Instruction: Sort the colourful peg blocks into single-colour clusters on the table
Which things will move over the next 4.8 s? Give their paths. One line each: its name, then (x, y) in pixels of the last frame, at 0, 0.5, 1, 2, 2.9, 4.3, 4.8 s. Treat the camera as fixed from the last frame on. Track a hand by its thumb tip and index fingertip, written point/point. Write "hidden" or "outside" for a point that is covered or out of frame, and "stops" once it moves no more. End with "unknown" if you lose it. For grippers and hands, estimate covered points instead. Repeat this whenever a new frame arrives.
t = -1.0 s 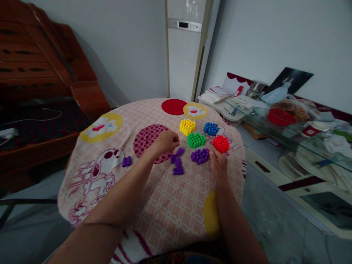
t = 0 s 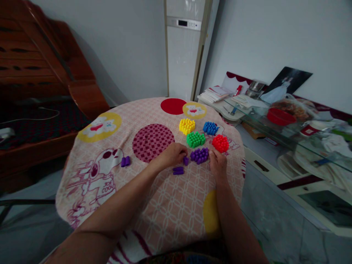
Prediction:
purple peg block: (185, 161) (190, 162) (195, 164) (197, 165) (194, 162) hidden hidden
purple peg block: (125, 161) (125, 161) (125, 161) (125, 161) (125, 161) (190, 163) (196, 169)
left hand: (184, 155)/(187, 160) (186, 164)/(186, 164) (185, 160)/(190, 162) (197, 167)/(197, 160) (133, 155)/(130, 151) (193, 161)/(190, 153) (198, 167)/(195, 163)
right hand: (211, 151)/(212, 160) (212, 152)/(211, 159) (211, 152)/(210, 158) (212, 151)/(208, 157) (211, 151)/(211, 159) (187, 166)/(190, 161) (190, 169)/(192, 164)

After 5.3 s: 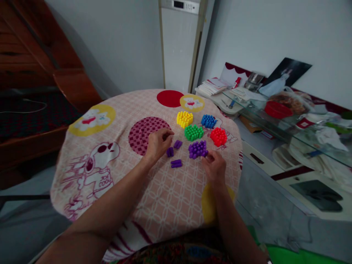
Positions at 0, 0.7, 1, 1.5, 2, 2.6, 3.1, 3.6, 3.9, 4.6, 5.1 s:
purple peg block: (178, 144) (180, 143) (195, 153) (212, 151) hidden hidden hidden hidden hidden hidden hidden
purple peg block: (170, 152) hidden hidden hidden (171, 152) (185, 151) (203, 158) (200, 157) (198, 160) hidden hidden
purple peg block: (177, 164) (177, 164) (177, 164) (177, 164) (177, 164) (177, 164) (177, 164) (178, 162) (181, 159) (196, 158) (208, 150)
left hand: (172, 137)/(174, 136) (179, 145)/(180, 142) (194, 152)/(193, 149) (186, 146)/(187, 146) (170, 150)/(173, 148) (185, 151)/(184, 148) (183, 151)/(184, 152) (181, 167)/(179, 162) (183, 165)/(183, 161) (196, 155)/(192, 161) (192, 152)/(188, 156)
right hand: (204, 157)/(205, 154) (204, 158)/(205, 155) (202, 159)/(200, 154) (211, 152)/(210, 155) (210, 149)/(208, 157) (205, 154)/(204, 155) (199, 159)/(201, 159) (197, 158)/(202, 156) (202, 157)/(203, 160) (197, 161)/(196, 156) (212, 146)/(212, 151)

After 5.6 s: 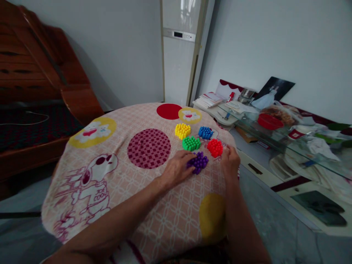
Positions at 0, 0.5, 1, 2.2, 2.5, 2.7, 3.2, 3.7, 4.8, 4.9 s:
cluster of purple peg blocks: (199, 162) (182, 147) (154, 161) hidden hidden hidden hidden hidden hidden hidden
cluster of red peg blocks: (215, 148) (192, 148) (161, 153) hidden hidden hidden hidden hidden hidden hidden
cluster of green peg blocks: (191, 144) (181, 137) (167, 134) hidden hidden hidden hidden hidden hidden hidden
cluster of yellow peg blocks: (183, 131) (183, 131) (183, 131) (174, 153) hidden hidden hidden hidden hidden hidden
cluster of blue peg blocks: (206, 133) (206, 133) (206, 131) (185, 145) hidden hidden hidden hidden hidden hidden
heap of mixed-colour peg blocks: hidden hidden hidden (165, 152) (162, 150) (160, 144) (151, 146) stops
left hand: (194, 168)/(197, 158) (177, 152)/(180, 143) (159, 137)/(161, 132) (183, 138)/(184, 132) (190, 170)/(190, 160) (163, 151)/(166, 145) (133, 138)/(127, 133) (139, 129)/(135, 122) (140, 123)/(135, 121) (148, 123)/(141, 123)
right hand: (225, 148)/(224, 146) (194, 138)/(191, 136) (190, 126)/(189, 121) (195, 129)/(193, 126) (188, 136)/(187, 134) (170, 134)/(168, 132) (177, 118)/(177, 118) (163, 127)/(159, 127) (173, 131)/(170, 135) (173, 131)/(171, 136)

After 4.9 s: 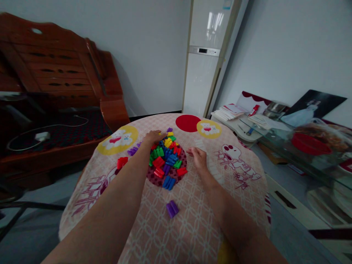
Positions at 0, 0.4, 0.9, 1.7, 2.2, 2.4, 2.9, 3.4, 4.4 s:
yellow peg block: hidden hidden hidden (184, 156) (194, 151) (200, 142) (200, 145) stops
yellow peg block: hidden hidden hidden hidden (178, 134) (178, 134) (178, 134) (181, 134) (195, 137)
left hand: (167, 134)/(160, 133) (171, 150)/(174, 146) (136, 152)/(130, 149) (156, 140)/(158, 137) (157, 145)/(159, 143) (158, 145)/(159, 143) (165, 134)/(166, 132) (178, 137)/(181, 133) (193, 139)/(194, 134)
right hand: (192, 146)/(188, 150) (192, 147)/(188, 150) (192, 147)/(187, 150) (184, 157)/(183, 155) (194, 152)/(194, 149) (201, 144)/(202, 141) (208, 143)/(207, 141) (209, 143)/(206, 144) (197, 138)/(195, 137)

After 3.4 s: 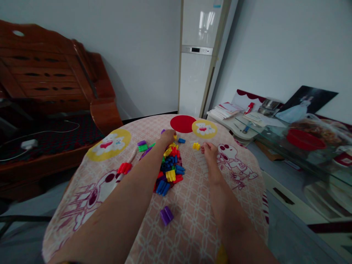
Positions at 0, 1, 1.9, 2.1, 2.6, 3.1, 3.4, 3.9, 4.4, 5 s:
yellow peg block: (175, 136) (189, 138) (201, 142) (199, 143) (198, 143) (198, 143) hidden hidden hidden hidden
yellow peg block: hidden hidden hidden hidden (163, 141) (165, 140) (173, 135) (195, 144) stops
left hand: (173, 139)/(176, 135) (187, 141)/(188, 136) (178, 141)/(182, 135) (176, 139)/(180, 134) (161, 142)/(163, 137) (163, 144)/(164, 143) (172, 140)/(172, 140) (183, 148)/(188, 141) (169, 146)/(171, 144) (170, 154)/(172, 151)
right hand: (204, 143)/(202, 145) (191, 140)/(189, 139) (202, 143)/(201, 141) (200, 142)/(199, 141) (202, 141)/(199, 142) (203, 142)/(201, 141) (197, 139)/(195, 137) (196, 148)/(194, 149) (197, 148)/(196, 149) (196, 144)/(195, 145)

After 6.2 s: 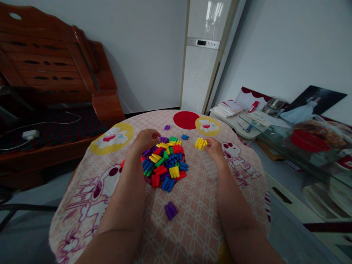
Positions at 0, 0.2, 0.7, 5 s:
left hand: (158, 140)/(160, 138) (157, 143)/(160, 141) (165, 147)/(165, 144) (165, 147)/(163, 144)
right hand: (205, 147)/(203, 139) (205, 148)/(203, 139) (210, 144)/(207, 135) (212, 145)/(209, 140)

